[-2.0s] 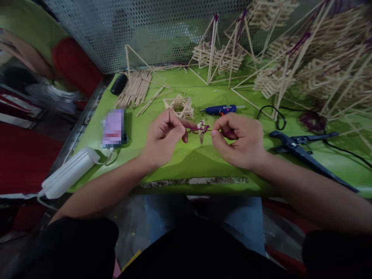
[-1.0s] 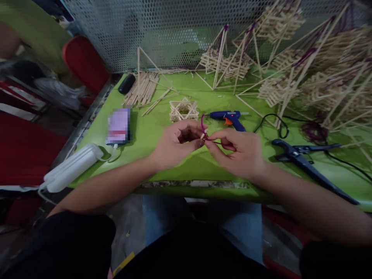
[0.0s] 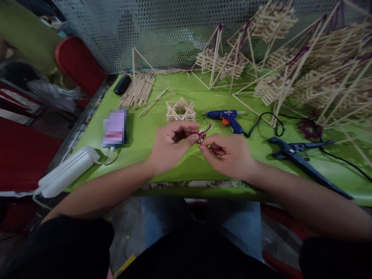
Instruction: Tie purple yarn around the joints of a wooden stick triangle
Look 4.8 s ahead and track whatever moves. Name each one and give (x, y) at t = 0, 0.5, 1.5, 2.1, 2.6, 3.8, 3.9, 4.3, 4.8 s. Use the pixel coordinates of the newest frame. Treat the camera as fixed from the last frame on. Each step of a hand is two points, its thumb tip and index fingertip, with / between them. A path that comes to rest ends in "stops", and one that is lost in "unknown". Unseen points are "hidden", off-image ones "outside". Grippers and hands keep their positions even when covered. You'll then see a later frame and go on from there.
piece of purple yarn: (202, 136) (197, 140) (198, 146) (200, 144) (199, 142) (198, 143) (200, 143) stops
short wooden stick: (200, 139) (196, 143) (202, 151) (201, 147) stops
left hand: (204, 137)/(200, 128) (200, 133)/(196, 125) (200, 135)/(196, 139) (205, 138)/(198, 141) (206, 135)/(196, 139) stops
right hand: (203, 147)/(203, 152) (203, 149)/(206, 150) (205, 137)/(208, 134) (204, 141)/(204, 145) (201, 142)/(204, 144) (200, 139)/(208, 144) (200, 137)/(211, 143) (204, 132)/(216, 143) (208, 139)/(206, 140)

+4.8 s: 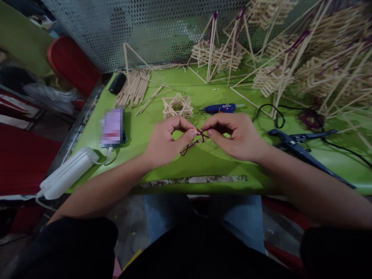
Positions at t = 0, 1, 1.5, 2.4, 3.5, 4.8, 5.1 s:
piece of purple yarn: (199, 137) (198, 146) stops
short wooden stick: (200, 140) (202, 150) stops
left hand: (198, 131)/(193, 133) (200, 141)/(195, 144) (200, 139)/(195, 141) (200, 141)/(195, 143) (207, 139)/(193, 141) stops
right hand: (206, 134)/(204, 135) (202, 146)/(204, 148) (196, 147)/(202, 148) (202, 149)/(203, 152) (198, 147)/(203, 149) stops

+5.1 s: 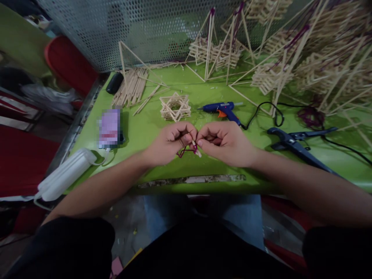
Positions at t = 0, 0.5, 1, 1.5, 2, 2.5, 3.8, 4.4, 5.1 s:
piece of purple yarn: (194, 148) (196, 151) (199, 145) stops
right hand: (196, 150)/(200, 148) (196, 154)/(203, 151) (195, 143)/(204, 145) (193, 144)/(204, 143) (199, 141)/(205, 136) (201, 145)/(202, 139) (200, 145)/(220, 131) (201, 146)/(224, 134) (201, 146)/(228, 136)

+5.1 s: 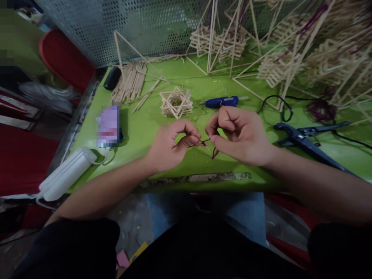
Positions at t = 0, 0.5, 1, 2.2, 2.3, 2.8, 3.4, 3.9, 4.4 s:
piece of purple yarn: (205, 143) (204, 145) (205, 144) (205, 145) (204, 144) (200, 145) (196, 137) (197, 139) (196, 141)
short wooden stick: (205, 146) (205, 148) (204, 143) (206, 147) (206, 144) (202, 146) (198, 129) (199, 130) (198, 132)
left hand: (203, 139)/(198, 141) (203, 141)/(198, 142) (203, 134)/(196, 138) (204, 140)/(195, 140) (203, 138)/(195, 138) (205, 139)/(196, 139) (198, 122)/(193, 124) (202, 128)/(196, 128) (205, 131)/(197, 132)
right hand: (205, 144)/(234, 133) (207, 139)/(232, 131) (208, 150)/(235, 138) (201, 142)/(235, 131) (204, 137)/(237, 130) (202, 145)/(237, 151) (206, 130)/(208, 129) (206, 130)/(206, 135) (203, 133)/(206, 138)

